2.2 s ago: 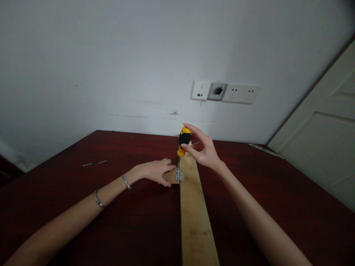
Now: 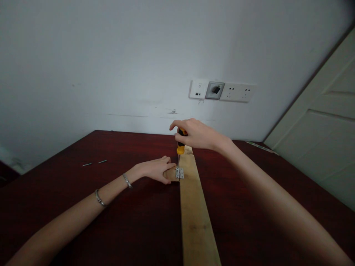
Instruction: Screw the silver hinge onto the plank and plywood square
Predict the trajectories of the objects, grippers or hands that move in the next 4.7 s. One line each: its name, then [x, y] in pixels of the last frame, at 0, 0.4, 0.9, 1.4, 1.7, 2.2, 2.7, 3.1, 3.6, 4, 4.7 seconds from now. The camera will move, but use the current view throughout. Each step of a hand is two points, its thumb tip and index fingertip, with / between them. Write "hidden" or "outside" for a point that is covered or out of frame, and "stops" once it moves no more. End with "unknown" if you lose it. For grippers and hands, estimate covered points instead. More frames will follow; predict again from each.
yellow and black screwdriver: [181, 149] [182, 148] [181, 148] [180, 148] [179, 148] [180, 147] [180, 148] [179, 148] [180, 149] [180, 148] [187, 139]
right hand: [174, 136]/[171, 131] [177, 137]/[172, 130] [175, 137]/[171, 130] [175, 139]/[169, 129] [174, 138]/[168, 127] [175, 138]/[170, 128] [173, 139]/[169, 128] [174, 139]/[169, 129] [175, 139]/[173, 127] [175, 141]/[172, 129] [189, 129]/[185, 116]

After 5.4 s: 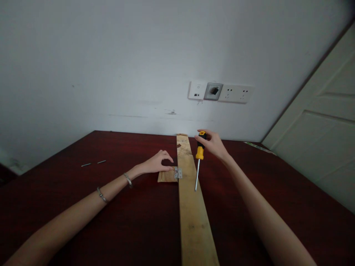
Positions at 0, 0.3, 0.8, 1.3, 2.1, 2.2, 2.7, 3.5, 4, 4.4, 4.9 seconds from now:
yellow and black screwdriver: [200, 154] [196, 161] [193, 169] stops
small silver screw: [176, 168] [176, 168] [177, 169] [177, 168] [177, 169] [177, 169] [177, 168] [177, 168] [177, 168] [175, 163] [124, 143]
left hand: [173, 169]/[174, 165] [176, 170]/[174, 169] [176, 170]/[176, 171] [175, 169]/[176, 170] [175, 170]/[176, 170] [175, 170]/[176, 171] [175, 170]/[176, 171] [175, 170]/[175, 170] [175, 170]/[175, 170] [173, 163]/[173, 163] [122, 146]/[121, 146]
right hand: [195, 136]/[196, 132] [190, 145]/[190, 142] [185, 154]/[186, 151] [185, 155]/[185, 155] stops

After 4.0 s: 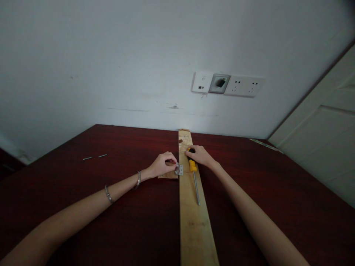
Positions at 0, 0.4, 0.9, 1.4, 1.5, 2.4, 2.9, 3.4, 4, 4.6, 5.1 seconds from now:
yellow and black screwdriver: [193, 166] [193, 167] [193, 167] [194, 167] [193, 167] [193, 166] [193, 166] [194, 142] [182, 146] [180, 148] [181, 149]
small silver screw: [177, 165] [176, 159] [123, 138] [116, 141] [115, 142] [97, 150] stops
left hand: [176, 166]/[176, 166] [174, 159]/[174, 159] [122, 140]/[121, 140] [98, 151]/[99, 151] [98, 151]/[99, 151] [168, 184]/[175, 157] [170, 185]/[175, 158] [172, 185]/[176, 162] [173, 182]/[177, 166] stops
right hand: [186, 152]/[186, 153] [186, 152]/[186, 152] [186, 152]/[186, 152] [187, 151]/[186, 151] [187, 151]/[186, 151] [186, 152]/[186, 152] [186, 153]/[187, 149] [193, 130]/[198, 112] [182, 139]/[186, 116] [179, 141]/[184, 117] [180, 141]/[184, 117]

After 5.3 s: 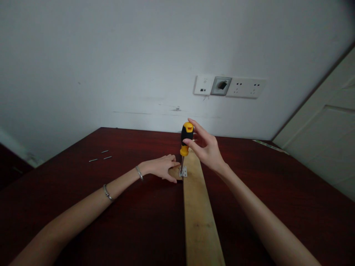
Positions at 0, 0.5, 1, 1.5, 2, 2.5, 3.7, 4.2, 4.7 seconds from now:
yellow and black screwdriver: [185, 149] [184, 151] [186, 152] [182, 153] [183, 153] [183, 152] [195, 141] [210, 134] [163, 163]
small silver screw: hidden hidden hidden hidden hidden hidden [182, 171] [173, 149] hidden
right hand: [185, 141]/[187, 119] [178, 140]/[179, 130] [180, 139]/[177, 135] [175, 143]/[168, 127] [176, 141]/[171, 126] [175, 137]/[174, 128] [197, 120]/[197, 109] [209, 100]/[210, 105] [149, 141]/[154, 148]

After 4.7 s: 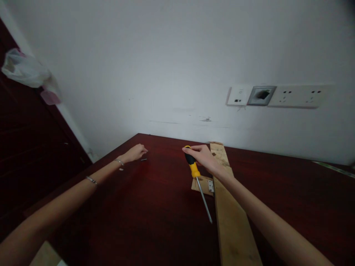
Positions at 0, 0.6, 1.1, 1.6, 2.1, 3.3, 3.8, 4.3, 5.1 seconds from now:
yellow and black screwdriver: [195, 171] [190, 169] [178, 171] [168, 175] [114, 161] hidden hidden [108, 166] [108, 166]
silver hinge: [211, 186] [211, 186] [211, 186] [211, 186] hidden [211, 182] [199, 180] [153, 173] [148, 175]
small plywood square: [202, 185] [202, 185] [202, 185] [202, 185] [202, 185] [201, 185] [188, 184] [141, 179] [132, 180]
right hand: [183, 148]/[186, 155] [180, 147]/[182, 154] [176, 146]/[181, 151] [171, 147]/[175, 150] [203, 195]/[196, 177] [210, 192]/[202, 171] [195, 190]/[190, 167] [150, 185]/[146, 164] [147, 181]/[141, 165]

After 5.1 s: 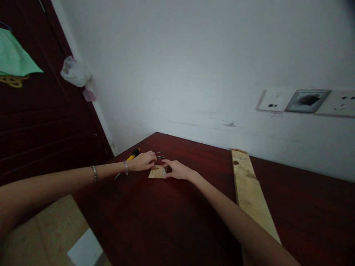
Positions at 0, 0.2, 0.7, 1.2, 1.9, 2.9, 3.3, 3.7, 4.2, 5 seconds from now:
silver hinge: [165, 172] [166, 172] [176, 163] [181, 161] [181, 163] [176, 162] stops
small plywood square: [157, 172] [157, 172] [157, 172] [157, 172] [157, 172] [150, 174] [142, 175] stops
long wooden plank: [252, 202] [252, 202] [252, 202] [252, 202] [252, 202] [252, 202] [252, 202] [252, 202] [252, 202] [267, 242]
left hand: [154, 162]/[155, 163] [153, 161]/[156, 162] [173, 159]/[174, 163] [184, 163]/[184, 164] [183, 162]/[181, 165] [150, 182]/[158, 169] [142, 185]/[152, 169] [150, 181]/[157, 165] [178, 167]/[181, 160] [238, 176]/[263, 186]
right hand: [164, 178]/[159, 162] [164, 178]/[158, 165] [176, 168]/[174, 152] [181, 166]/[184, 149] [182, 165]/[182, 161] unknown

